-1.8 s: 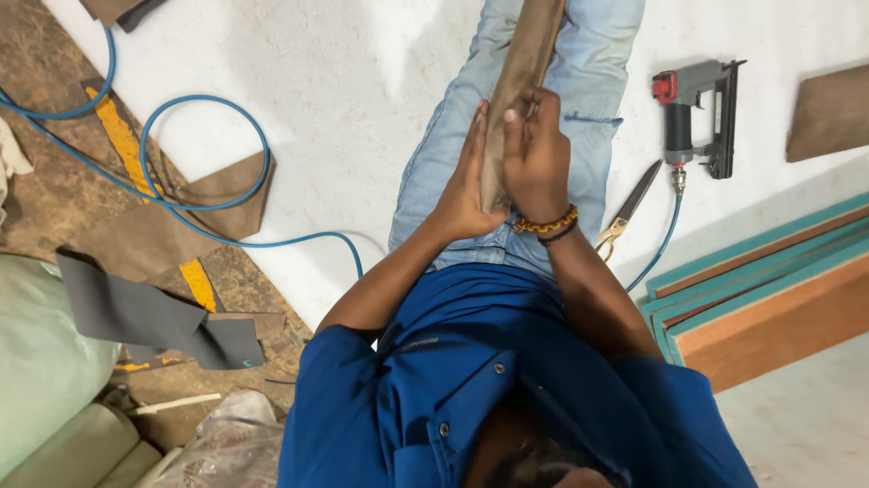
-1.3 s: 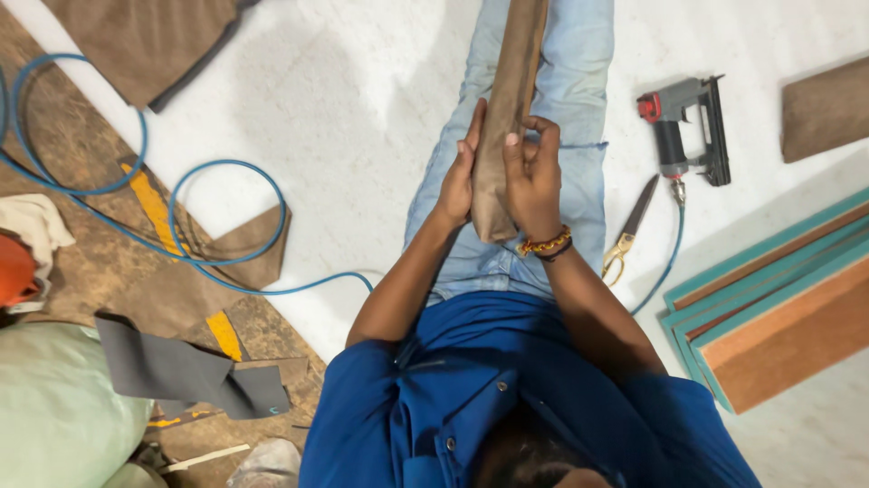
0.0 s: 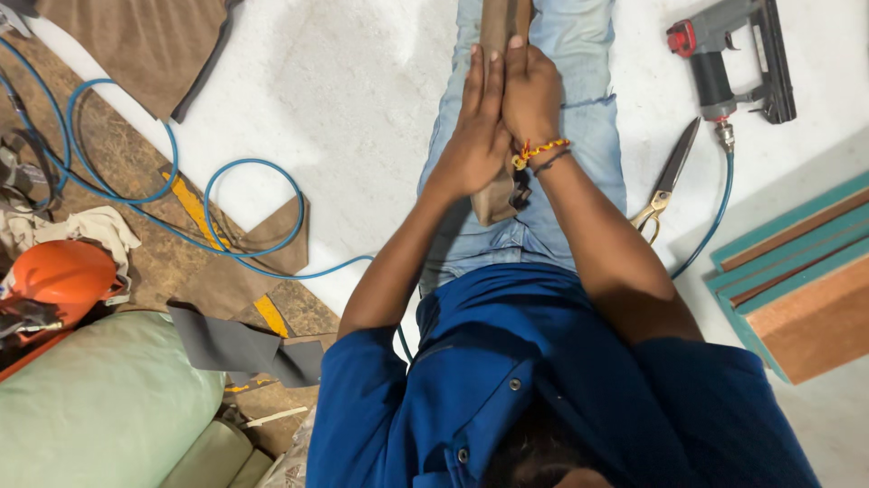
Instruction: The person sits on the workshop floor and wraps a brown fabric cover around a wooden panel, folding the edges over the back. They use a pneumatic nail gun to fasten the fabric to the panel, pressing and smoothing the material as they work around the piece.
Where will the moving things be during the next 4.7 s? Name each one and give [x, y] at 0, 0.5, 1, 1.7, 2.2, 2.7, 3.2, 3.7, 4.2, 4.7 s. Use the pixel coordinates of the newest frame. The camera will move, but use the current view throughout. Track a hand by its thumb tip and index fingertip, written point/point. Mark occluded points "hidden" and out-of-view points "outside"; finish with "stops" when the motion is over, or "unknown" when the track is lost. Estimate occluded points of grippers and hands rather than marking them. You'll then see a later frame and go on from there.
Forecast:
wooden panel wrapped in brown fabric: [502, 68] [489, 69] [498, 88] [492, 60] [490, 77] [487, 81] [492, 73] [488, 89] [509, 104] [515, 107]
gray and red pneumatic nail gun: [729, 54] [729, 54] [729, 54] [721, 46] [613, 76] [544, 77] [614, 28] [702, 13] [679, 69] [679, 69]
left hand: [507, 123]/[492, 52] [470, 39]/outside [496, 93]/[494, 28] [483, 89]/[468, 22] [490, 99]/[471, 23] [497, 110]/[469, 29] [503, 104]/[471, 28] [469, 219]/[453, 147] [534, 208]/[481, 135] [526, 210]/[505, 138]
right hand: [518, 37]/[507, 70] [507, 46]/[500, 71] [512, 53]/[497, 76] [689, 82]/[733, 48] [625, 131]/[629, 114] [571, 126]/[573, 115] [631, 66]/[637, 35] [681, 45]/[708, 10] [530, 140]/[532, 128] [536, 154]/[533, 131]

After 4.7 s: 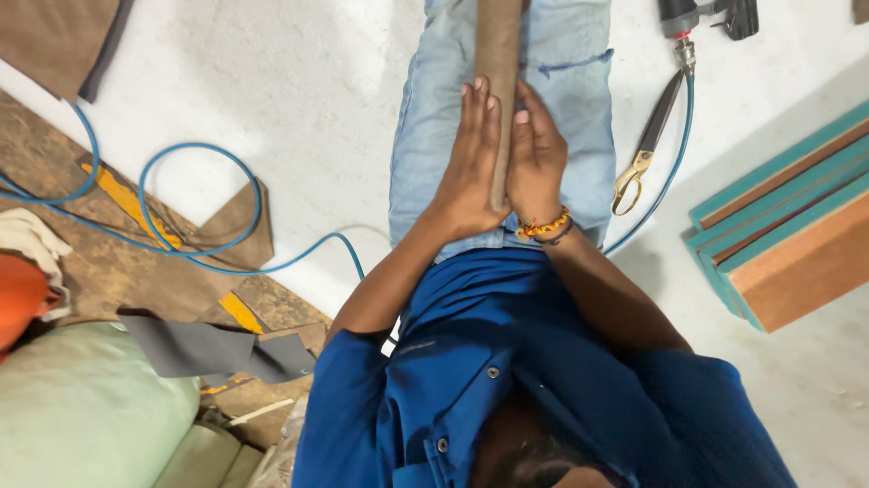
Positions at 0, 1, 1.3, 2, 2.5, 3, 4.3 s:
wooden panel wrapped in brown fabric: [498, 61] [474, 54] [479, 60] [474, 65] [477, 66] [478, 66] [481, 76]
gray and red pneumatic nail gun: [703, 14] [703, 14] [719, 15] [740, 16] [738, 2] [576, 117] outside
left hand: [514, 179]/[491, 98] [425, 85]/[432, 29] [475, 129]/[463, 67] [458, 139]/[436, 66] [466, 136]/[439, 63] [468, 139]/[440, 60] [482, 186]/[448, 123]
right hand: [523, 115]/[518, 88] [490, 124]/[483, 96] [489, 125]/[485, 97] [658, 28]/[690, 1] [719, 22]/[724, 5] [584, 170]/[586, 159] outside

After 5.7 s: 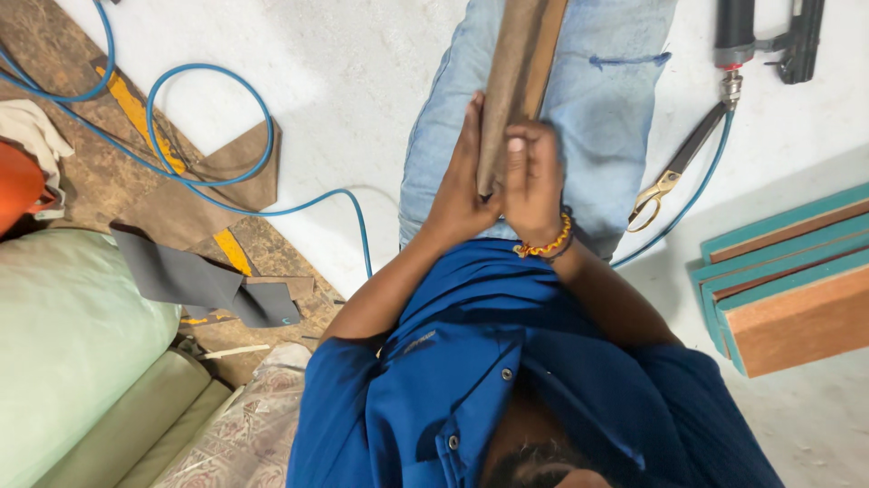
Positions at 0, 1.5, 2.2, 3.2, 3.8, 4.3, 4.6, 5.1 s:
wooden panel wrapped in brown fabric: [523, 61] [523, 62] [504, 86] [493, 78] [506, 64] [524, 5] outside outside
gray and red pneumatic nail gun: [760, 27] [743, 18] [739, 95] [618, 128] [640, 105] [853, 80] [821, 102] [806, 111]
left hand: [502, 183]/[469, 98] [482, 138]/[463, 99] [495, 138]/[461, 95] [498, 144]/[466, 88] [497, 154]/[464, 83] [509, 175]/[464, 99] [496, 156]/[467, 78] [284, 182]/[279, 138]
right hand: [514, 147]/[511, 129] [757, 6]/outside [743, 201]/[745, 166] [618, 188]/[625, 187] [650, 173]/[655, 147] [795, 109]/[859, 85] [760, 114]/[805, 97] [539, 112]/[533, 88]

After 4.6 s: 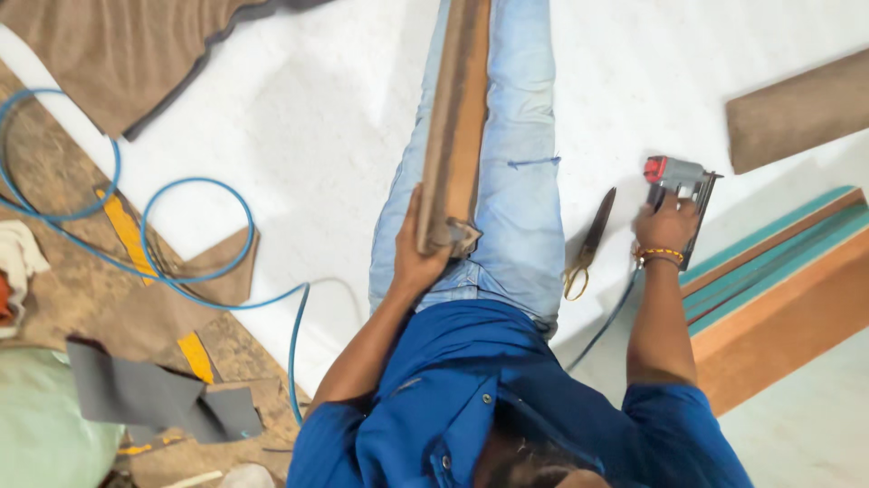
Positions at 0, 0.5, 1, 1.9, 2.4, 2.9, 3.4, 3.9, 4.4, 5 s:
wooden panel wrapped in brown fabric: [459, 102] [369, 119] [529, 95] [595, 36] [731, 77] hidden hidden hidden [799, 40] [799, 40]
wooden panel with teal foam backing: [785, 325] [785, 325] [785, 325] [785, 325] [785, 325] [785, 325] [785, 325] [785, 321] [793, 307] [799, 315]
left hand: [446, 241]/[418, 185] [263, 271]/[261, 236] [412, 243]/[409, 195] [468, 166]/[451, 109] [490, 131]/[494, 110] [424, 117]/[424, 107] [430, 131]/[431, 117] [476, 192]/[484, 165] [431, 212]/[433, 184] [405, 278]/[402, 261]
right hand: [643, 204]/[668, 190] [476, 206]/[469, 190] [474, 217]/[507, 163] [570, 171]/[573, 146] [712, 99]/[759, 92] [655, 18]/[671, 10] [635, 196]/[642, 192] [750, 342]/[780, 374] [763, 336]/[760, 364] [735, 285]/[769, 284]

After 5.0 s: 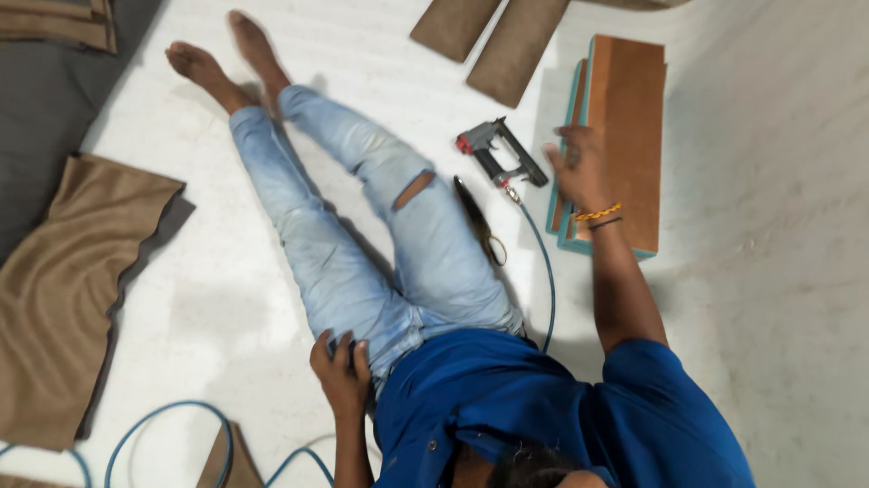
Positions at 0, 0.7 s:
left hand: [361, 344]/[350, 334] [383, 355]/[375, 354]
right hand: [545, 151]/[559, 134] [475, 97]/[476, 98]

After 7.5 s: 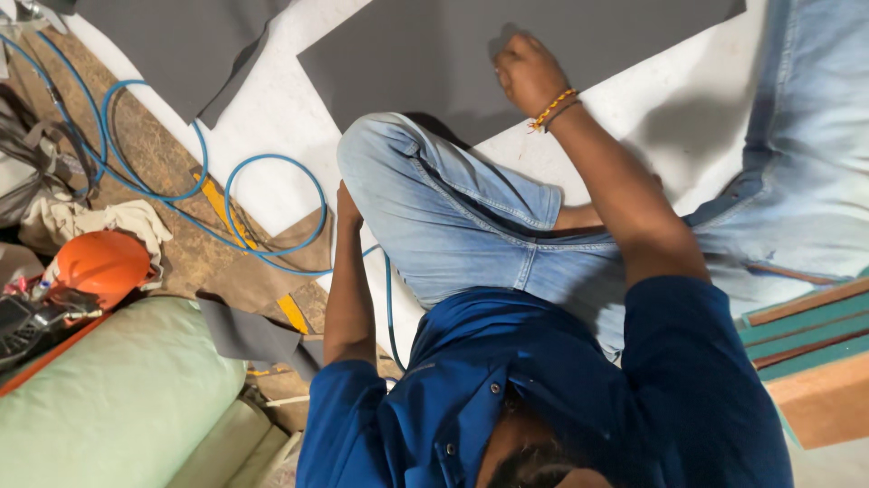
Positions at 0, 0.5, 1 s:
wooden panel with teal foam backing: [826, 400] [826, 400] outside
left hand: [375, 178]/[366, 172] [357, 181]/[351, 170] [401, 112]/[393, 95]

